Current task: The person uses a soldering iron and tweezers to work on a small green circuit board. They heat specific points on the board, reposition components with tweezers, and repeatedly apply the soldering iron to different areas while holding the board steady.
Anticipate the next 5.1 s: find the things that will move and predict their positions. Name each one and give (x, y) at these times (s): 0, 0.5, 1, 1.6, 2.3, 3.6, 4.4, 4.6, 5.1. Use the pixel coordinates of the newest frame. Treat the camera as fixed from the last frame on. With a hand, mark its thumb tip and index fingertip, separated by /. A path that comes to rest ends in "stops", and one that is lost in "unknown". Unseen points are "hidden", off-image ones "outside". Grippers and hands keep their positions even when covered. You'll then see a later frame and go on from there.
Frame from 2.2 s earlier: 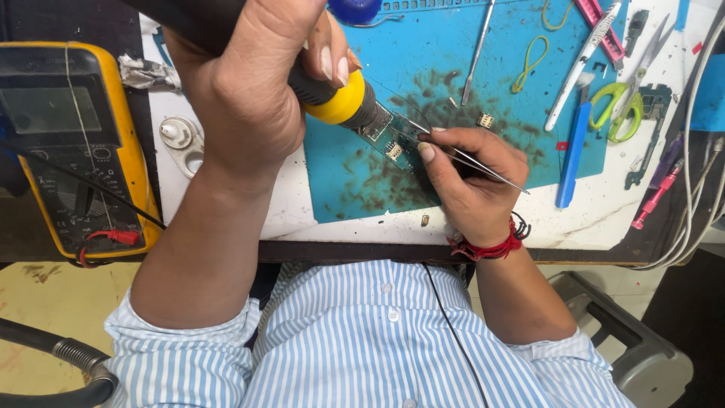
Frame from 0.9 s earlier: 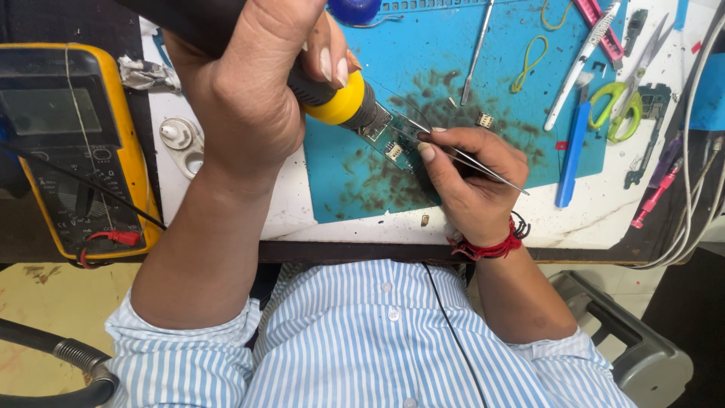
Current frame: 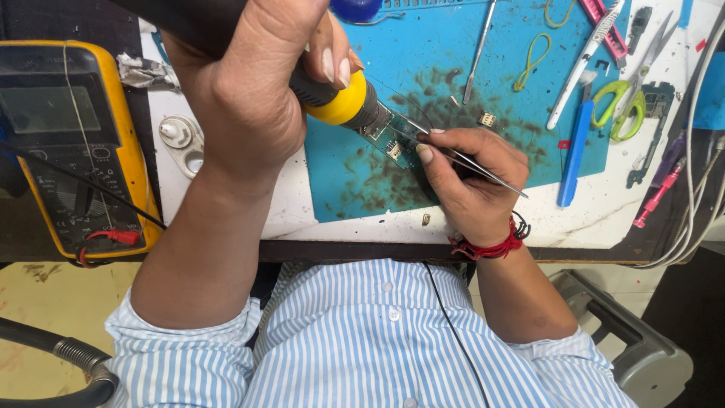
black and yellow hot air soldering gun: (270, 62) (270, 63) (269, 64) (272, 63) (270, 64) (270, 65) (268, 65) (268, 64) (231, 79)
left hand: outside/(327, 36) outside/(333, 31) outside/(327, 33) outside/(340, 26) outside/(338, 19) outside/(338, 20) outside/(337, 18) outside/(337, 18) (289, 13)/(307, 61)
right hand: (426, 148)/(436, 134) (425, 149)/(436, 134) (433, 145)/(452, 128) (425, 149)/(439, 134) (424, 149)/(439, 134) (427, 148)/(439, 137) (423, 148)/(437, 136) (424, 148)/(437, 135) (429, 148)/(443, 137)

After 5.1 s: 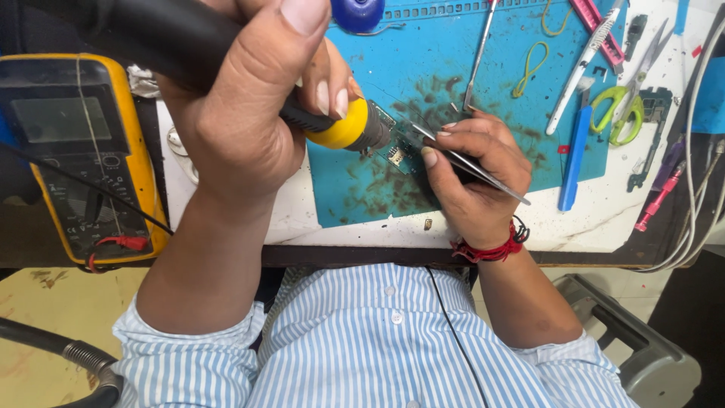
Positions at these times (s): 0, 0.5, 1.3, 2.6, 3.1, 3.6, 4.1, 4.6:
black and yellow hot air soldering gun: (238, 77) (172, 301) outside (20, 224) stops
metal tweezers: (467, 163) (472, 152) (476, 157) (483, 145) (480, 160) (471, 163) (462, 163) (457, 164)
left hand: (294, 13)/(311, 59) (49, 396)/(172, 285) outside/(27, 217) (275, 248)/(230, 244) (375, 165)/(354, 128) (371, 159)/(354, 130) (374, 163)/(357, 139) (380, 167)/(363, 145)
right hand: (430, 150)/(444, 139) (447, 145)/(458, 131) (448, 146)/(462, 135) (457, 134)/(467, 115) (457, 152)/(467, 132) (439, 150)/(448, 136) (430, 155)/(440, 138) (425, 155)/(435, 139)

